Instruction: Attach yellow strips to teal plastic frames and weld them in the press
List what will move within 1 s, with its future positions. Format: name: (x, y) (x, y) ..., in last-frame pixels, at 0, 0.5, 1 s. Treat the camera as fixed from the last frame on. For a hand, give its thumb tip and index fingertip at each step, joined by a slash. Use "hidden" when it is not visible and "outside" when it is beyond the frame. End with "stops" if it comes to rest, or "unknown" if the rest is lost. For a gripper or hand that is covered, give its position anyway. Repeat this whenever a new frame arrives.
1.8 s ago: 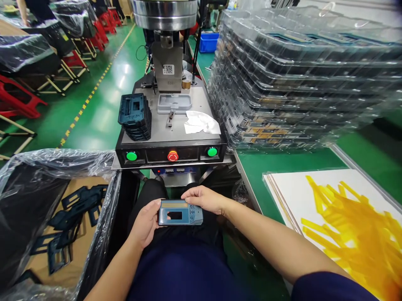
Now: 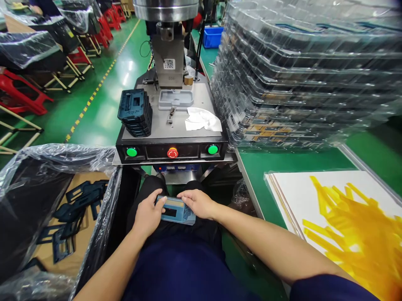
left hand: (165, 197)/(162, 190) (169, 200)/(166, 195) (170, 203)/(171, 197)
right hand: (182, 198)/(175, 199) (178, 207)/(178, 203) (179, 204)/(180, 206)

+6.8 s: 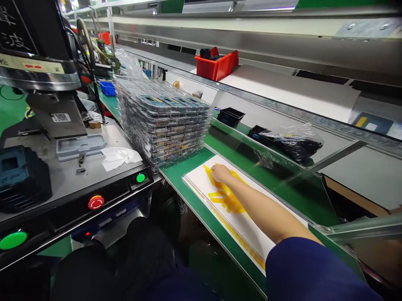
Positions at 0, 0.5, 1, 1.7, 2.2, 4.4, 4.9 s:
teal plastic frame: hidden hidden (108, 271) (117, 264) (107, 271) hidden (81, 140)
yellow strip: (209, 173) (176, 180) (97, 293) (106, 288) (110, 279) hidden (73, 145)
right hand: (210, 172)/(212, 171) (182, 182)/(181, 181) (123, 278)/(113, 284) (125, 278)/(119, 285) (127, 266)/(112, 258) unknown

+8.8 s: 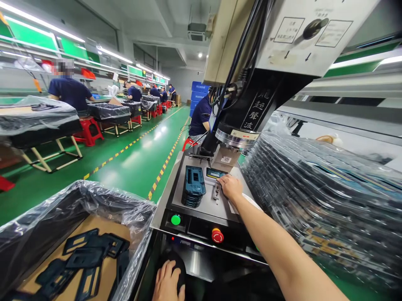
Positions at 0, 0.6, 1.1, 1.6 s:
teal plastic frame: (218, 175) (217, 174) (230, 200) outside
left hand: (179, 286)/(181, 272) (179, 285)/(181, 271) (177, 290)/(177, 273) outside
right hand: (219, 178)/(219, 182) (219, 178)/(219, 182) (238, 211)/(234, 210) unknown

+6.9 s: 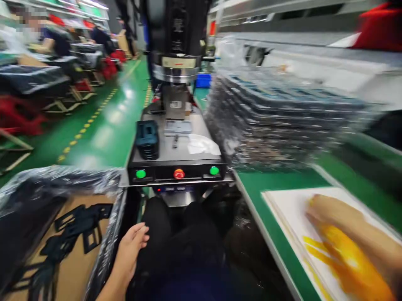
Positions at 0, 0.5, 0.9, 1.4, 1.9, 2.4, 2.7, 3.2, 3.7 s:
teal plastic frame: (146, 132) (146, 132) (146, 132) (146, 132) (142, 138) (155, 207) (174, 228) (190, 224) (189, 222)
yellow strip: hidden hidden hidden (198, 207) (198, 205) (197, 199) (192, 202) (187, 211) (182, 215)
left hand: (147, 227)/(144, 224) (131, 222)/(131, 221) (139, 202)/(138, 201) (137, 142)/(132, 148) (133, 145)/(131, 143) (158, 225)/(157, 206) (175, 244)/(176, 221) (194, 239)/(190, 213) (192, 242)/(189, 210)

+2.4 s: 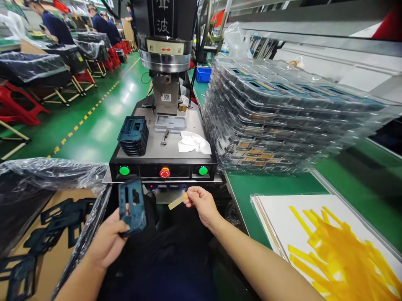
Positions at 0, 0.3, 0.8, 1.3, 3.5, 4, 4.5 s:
teal plastic frame: (132, 207) (154, 229) (169, 227) (169, 225) (172, 121) stops
yellow strip: (178, 201) (174, 203) (163, 214) (160, 218) (168, 124) (165, 124) (163, 120)
left hand: (132, 226)/(136, 205) (151, 247)/(156, 222) (170, 244)/(172, 214) (168, 247)/(170, 212) unknown
right hand: (187, 190)/(188, 191) (184, 194)/(185, 192) (174, 238)/(162, 230) (165, 235)/(160, 234) (177, 124)/(176, 121) (169, 122)/(171, 124) (168, 136)/(169, 131)

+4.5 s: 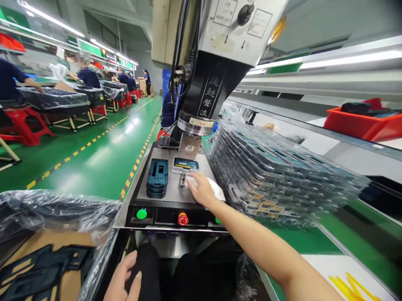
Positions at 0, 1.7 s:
left hand: (139, 268)/(135, 250) (150, 282)/(146, 262)
right hand: (189, 181)/(188, 176) (221, 235)/(215, 225)

